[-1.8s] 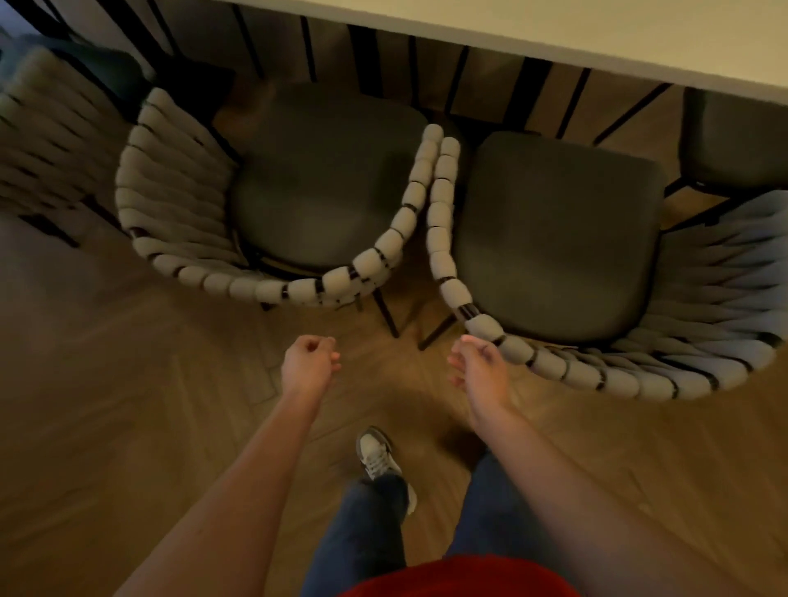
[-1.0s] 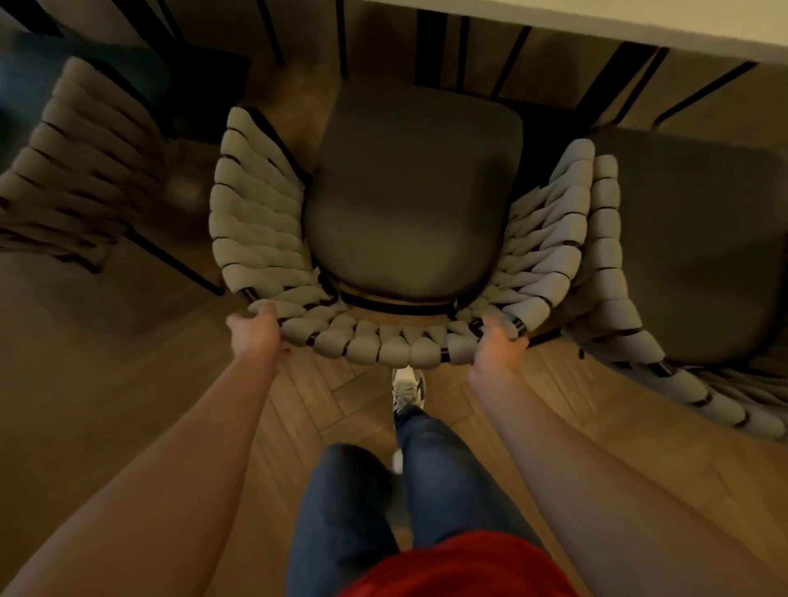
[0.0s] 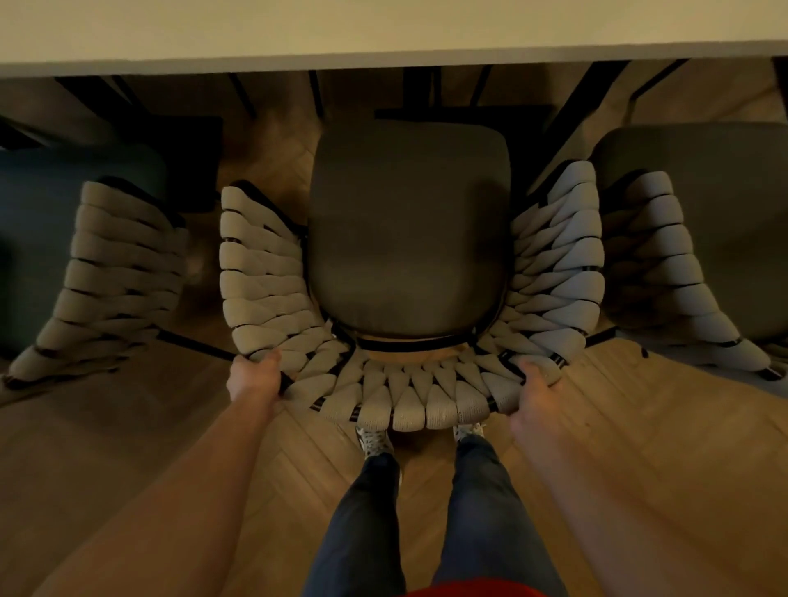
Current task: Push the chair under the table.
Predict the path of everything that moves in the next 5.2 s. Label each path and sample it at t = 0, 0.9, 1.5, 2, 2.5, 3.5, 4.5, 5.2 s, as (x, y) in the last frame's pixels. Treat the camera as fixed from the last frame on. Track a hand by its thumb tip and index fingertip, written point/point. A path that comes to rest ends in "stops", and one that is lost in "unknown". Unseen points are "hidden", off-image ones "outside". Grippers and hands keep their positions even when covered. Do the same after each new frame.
left hand: (276, 346)/(254, 358) (267, 359)/(249, 368) (273, 370)/(258, 378) (279, 373)/(263, 381) (269, 372)/(241, 372) (696, 344)/(674, 341) (718, 316)/(667, 324) (681, 322)/(637, 325)
right hand: (518, 352)/(527, 357) (510, 359)/(524, 361) (516, 360)/(531, 359) (524, 360)/(541, 363) (527, 364)/(546, 363) outside outside outside

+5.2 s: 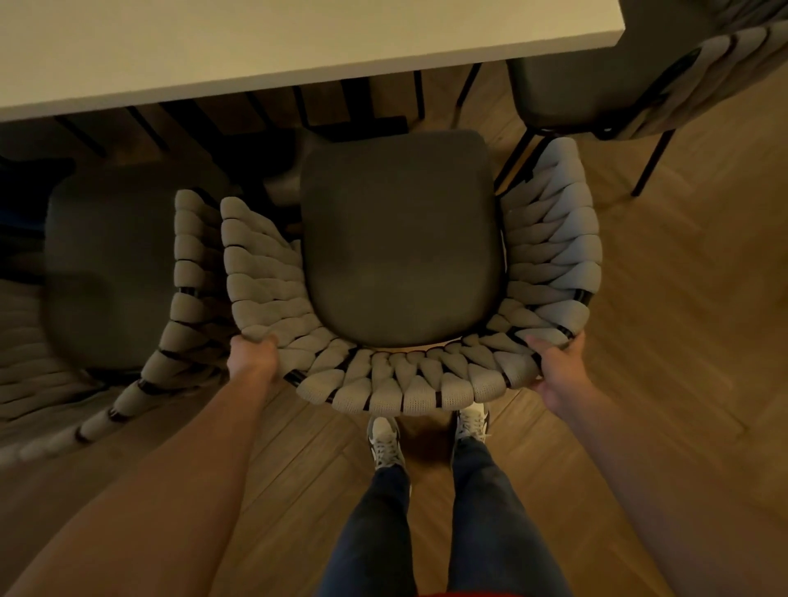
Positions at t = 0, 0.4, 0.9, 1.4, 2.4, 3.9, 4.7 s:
left hand: (271, 335)/(248, 340) (270, 333)/(245, 337) (283, 327)/(258, 334) (283, 327)/(258, 334) (227, 389)/(225, 383) outside outside
right hand: (524, 339)/(559, 320) (533, 331)/(561, 318) (546, 319)/(575, 305) (545, 320)/(573, 305) (403, 350)/(408, 326) outside outside

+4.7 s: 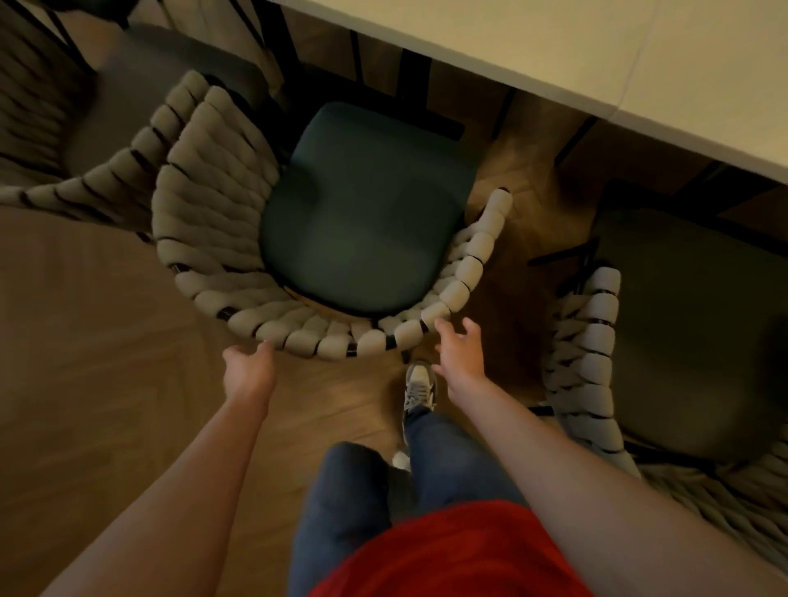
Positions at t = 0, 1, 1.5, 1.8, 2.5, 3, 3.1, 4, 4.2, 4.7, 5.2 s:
green-seat woven chair: (345, 228) (338, 234) (352, 242) (358, 245) (361, 251) (362, 252) (374, 248) stops
brown-seat woven chair: (123, 123) (123, 123) (123, 123) (123, 123) (123, 123) (123, 123) (123, 123) (123, 123) (123, 123) (126, 138) (133, 143)
left hand: (266, 339)/(242, 347) (188, 238)/(166, 217) (198, 249)/(181, 221) (201, 251)/(189, 229) (198, 251)/(185, 224) (192, 243)/(175, 222) (178, 241)/(169, 226) outside outside outside outside
right hand: (438, 318)/(465, 314) (385, 327)/(434, 329) (400, 338)/(446, 339) (406, 342)/(451, 344) (397, 352)/(442, 354) (385, 340)/(433, 340) (369, 332)/(410, 323) (68, 236)/(90, 231) (45, 218)/(80, 216) (70, 167)/(119, 191) (58, 187)/(108, 198)

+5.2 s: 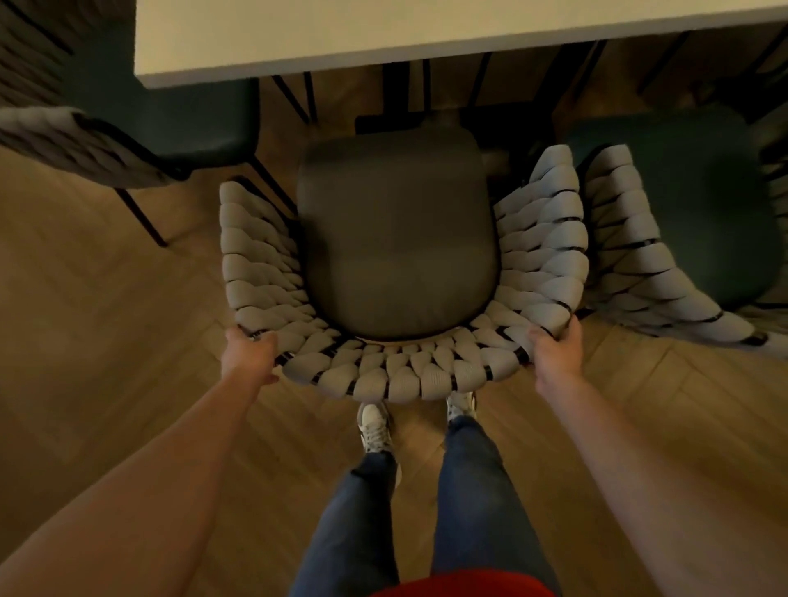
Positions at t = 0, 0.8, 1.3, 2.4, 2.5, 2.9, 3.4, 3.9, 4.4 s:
brown-seat woven chair: (400, 265) (406, 265) (412, 265) (414, 272) stops
left hand: (270, 334)/(246, 326) (300, 345)/(271, 325) (305, 344)/(268, 320) (241, 340)/(236, 334) (213, 336)/(214, 332) (128, 332)/(138, 330) (13, 255)/(29, 256) outside outside
right hand: (524, 332)/(567, 315) (536, 329)/(583, 306) (541, 331)/(589, 307) (501, 327)/(513, 315) (450, 321)/(459, 312) (269, 300)/(278, 290) (112, 227)/(118, 221) outside outside

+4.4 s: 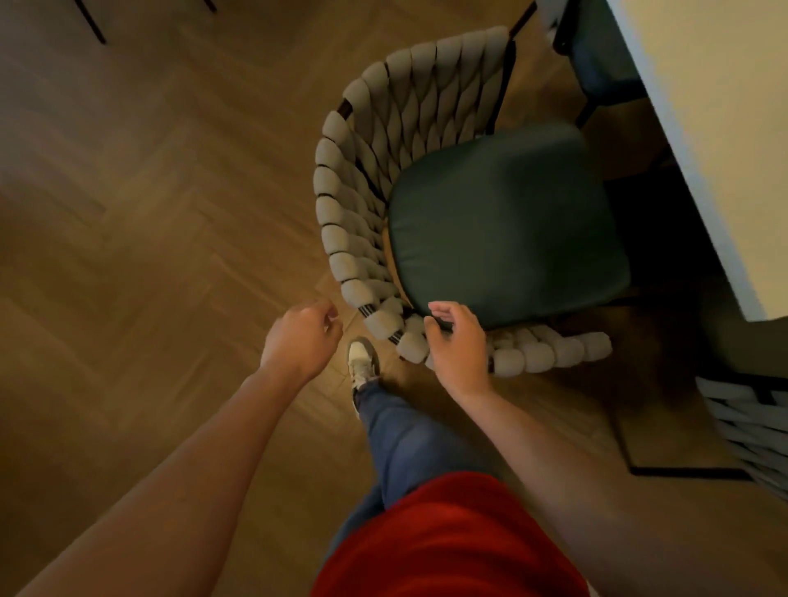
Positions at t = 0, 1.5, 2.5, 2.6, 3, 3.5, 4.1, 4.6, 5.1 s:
green-seat woven chair: (474, 222) (472, 234) (473, 242) (473, 243) (484, 257) (501, 242) stops
left hand: (335, 317)/(333, 314) (324, 214)/(348, 208) (363, 117)/(363, 98) (363, 117)/(362, 98) (377, 131)/(378, 112) (395, 117)/(396, 99) stops
right hand: (428, 319)/(427, 308) (333, 233)/(357, 253) (406, 316)/(421, 348) (406, 316)/(421, 348) (422, 334)/(440, 362) (448, 314)/(465, 343) stops

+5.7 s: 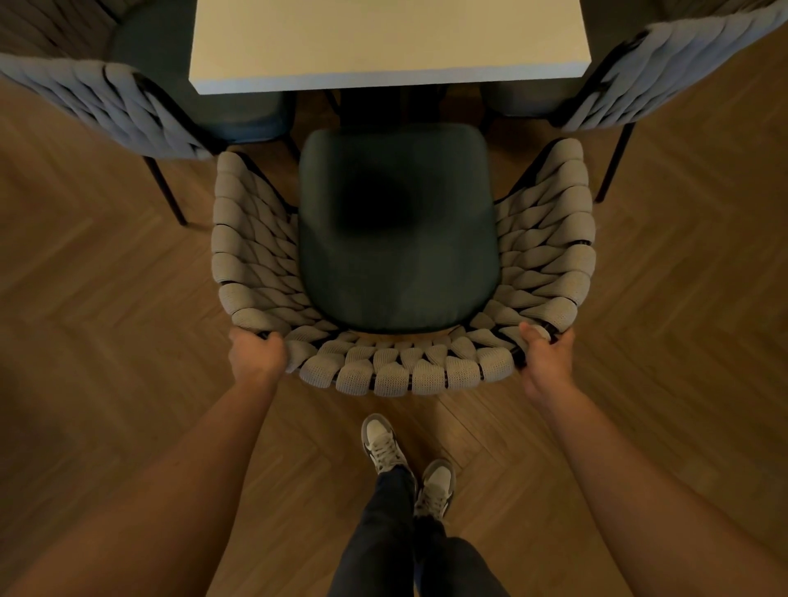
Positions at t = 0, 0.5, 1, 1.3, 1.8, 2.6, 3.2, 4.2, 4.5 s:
green-seat woven chair: (160, 86) (160, 86) (160, 86) (160, 86) (160, 86) (160, 86) (160, 86) (167, 56) (172, 58)
left hand: (273, 334)/(249, 334) (277, 333)/(250, 328) (243, 347)/(242, 345) (176, 337)/(184, 336) (0, 218)/(15, 225) outside outside outside outside
right hand: (516, 325)/(548, 318) (516, 324)/(546, 315) (508, 334)/(547, 317) (355, 316)/(356, 307) (113, 210)/(121, 205) outside outside outside outside

